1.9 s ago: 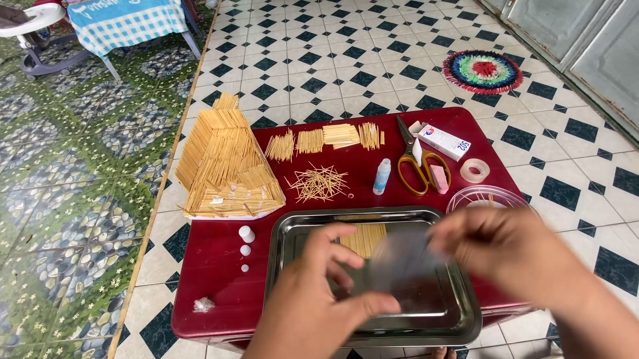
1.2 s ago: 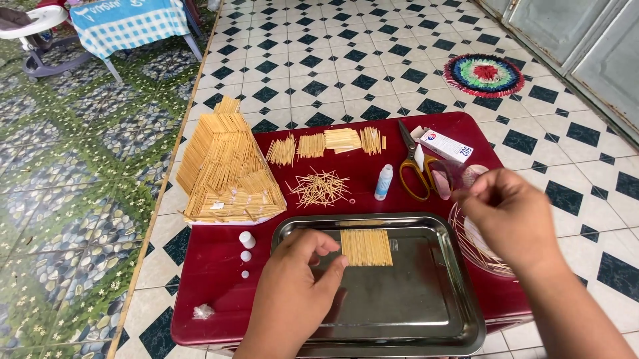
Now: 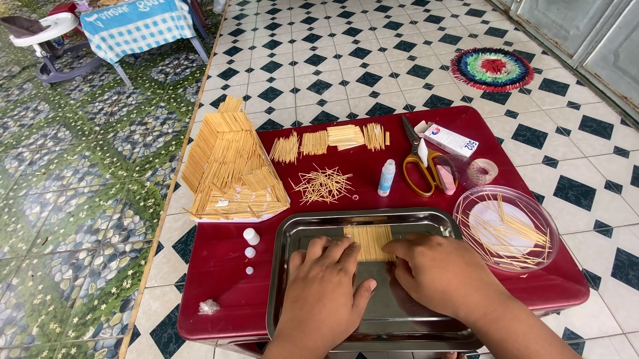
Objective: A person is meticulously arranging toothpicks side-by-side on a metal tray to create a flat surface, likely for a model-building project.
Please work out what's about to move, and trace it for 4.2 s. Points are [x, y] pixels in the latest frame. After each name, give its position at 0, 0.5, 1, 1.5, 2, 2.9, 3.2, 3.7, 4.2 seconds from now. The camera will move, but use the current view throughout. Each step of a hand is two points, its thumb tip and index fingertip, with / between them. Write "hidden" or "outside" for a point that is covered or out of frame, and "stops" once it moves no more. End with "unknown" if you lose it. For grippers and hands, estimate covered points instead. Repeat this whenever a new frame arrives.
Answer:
left hand: [370, 283]/[353, 251] [331, 251]/[333, 224] [312, 239]/[321, 217] [310, 239]/[321, 220] [314, 241]/[326, 225] [310, 240]/[324, 222] stops
right hand: [400, 265]/[393, 254] [442, 226]/[449, 171] [455, 212]/[448, 171] [430, 274]/[389, 250] [436, 307]/[393, 300] [457, 246]/[410, 246] [446, 245]/[404, 237] [442, 279]/[391, 265] [463, 202]/[477, 158]

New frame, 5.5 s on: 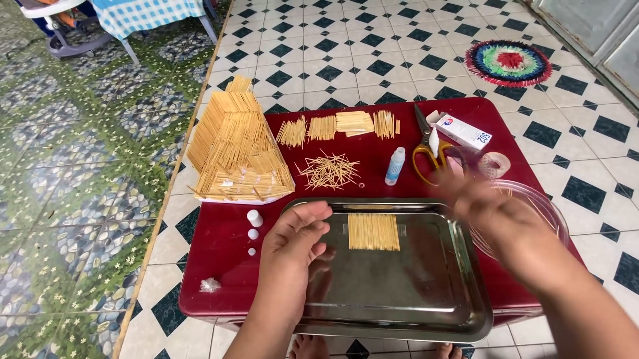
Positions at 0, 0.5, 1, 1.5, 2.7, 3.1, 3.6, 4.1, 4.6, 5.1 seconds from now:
left hand: [317, 227]/[326, 208] [317, 226]/[326, 205] [317, 225]/[326, 207] [316, 225]/[327, 207] [319, 227]/[331, 209] [320, 225]/[331, 208] [325, 225]/[332, 207] [340, 239]/[342, 217] [338, 230]/[340, 206] [328, 234]/[328, 210]
right hand: [467, 209]/[440, 201] [472, 200]/[458, 216] [449, 278]/[418, 273] [448, 232]/[418, 212] [460, 233]/[443, 225] [454, 253]/[420, 234] [452, 220]/[436, 201] [431, 235]/[420, 214] [421, 234]/[411, 217] [427, 234]/[420, 213]

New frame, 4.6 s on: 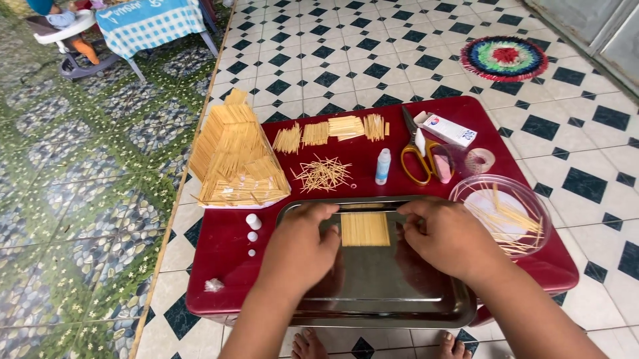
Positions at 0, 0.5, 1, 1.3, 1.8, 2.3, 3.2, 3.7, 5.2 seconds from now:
left hand: [334, 232]/[336, 209] [324, 236]/[324, 214] [334, 233]/[337, 219] [335, 237]/[338, 224] [335, 237]/[338, 225] [338, 240]/[341, 233] [340, 242]/[340, 224] stops
right hand: [414, 232]/[405, 216] [420, 232]/[413, 212] [423, 230]/[416, 215] [421, 230]/[419, 217] [421, 233]/[420, 234] [418, 234]/[415, 233] [410, 232]/[404, 225] [380, 229]/[372, 221] [364, 231]/[365, 229]

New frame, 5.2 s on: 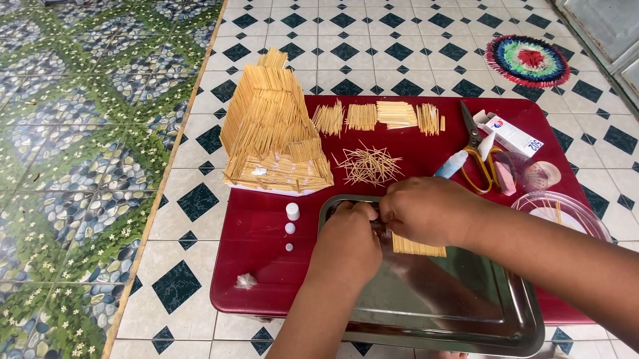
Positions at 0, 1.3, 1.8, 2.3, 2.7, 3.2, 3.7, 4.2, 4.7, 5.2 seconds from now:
left hand: [370, 234]/[371, 218] [372, 238]/[376, 226] [375, 239]/[378, 226] [381, 240]/[382, 227] [380, 241]/[383, 229] [381, 241]/[384, 227] [381, 242]/[383, 228] [386, 239]/[384, 224] stops
right hand: [396, 228]/[395, 225] [464, 243]/[454, 226] [451, 243]/[449, 234] [457, 240]/[452, 239] [457, 237]/[457, 241] [457, 241]/[459, 248] [460, 239]/[459, 242] [464, 241]/[460, 243] [460, 238]/[458, 244] [451, 238]/[456, 245]

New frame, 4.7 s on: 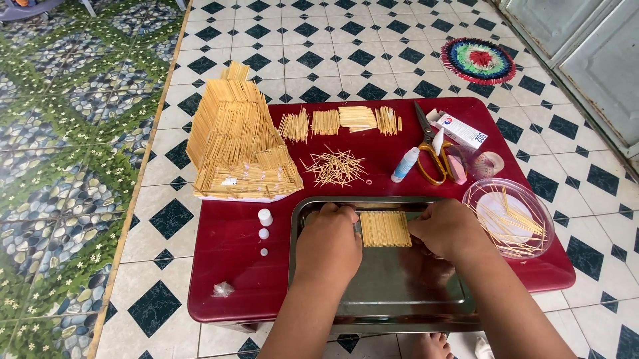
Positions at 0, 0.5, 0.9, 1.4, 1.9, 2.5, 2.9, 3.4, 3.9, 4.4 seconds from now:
flat panel of side-by-side toothpicks: [384, 229] [388, 227] [386, 227] [389, 221] [400, 226] stops
left hand: [354, 237]/[351, 221] [355, 236]/[351, 221] [358, 235]/[354, 221] [358, 238]/[357, 213] [407, 248]/[402, 192] [405, 246]/[402, 206] [408, 241]/[403, 218] [407, 242]/[400, 218] [406, 243]/[399, 221] [407, 244]/[397, 224]
right hand: [420, 228]/[420, 233] [413, 228]/[419, 235] [412, 223]/[412, 230] [417, 216]/[417, 225] [415, 217]/[416, 222] [419, 217]/[418, 208] [421, 219]/[420, 212] [421, 223]/[419, 218] stops

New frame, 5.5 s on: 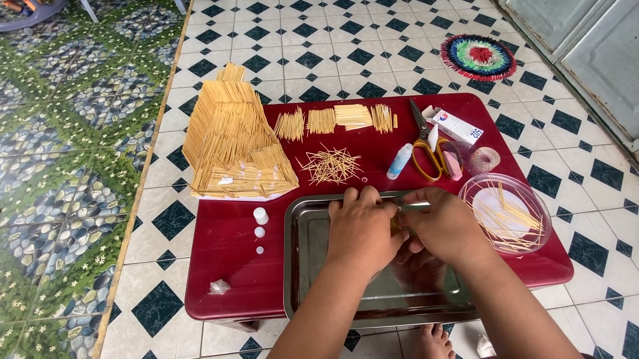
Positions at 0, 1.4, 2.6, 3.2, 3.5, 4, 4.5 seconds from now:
left hand: [398, 235]/[392, 217] [390, 231]/[388, 215] [386, 225]/[381, 221] [384, 228]/[379, 214] [389, 234]/[383, 214] stops
right hand: [412, 221]/[406, 206] [420, 246]/[399, 223] [413, 245]/[400, 223] [410, 245]/[406, 234] [410, 242]/[404, 227] [412, 241]/[399, 221] [411, 244]/[406, 243]

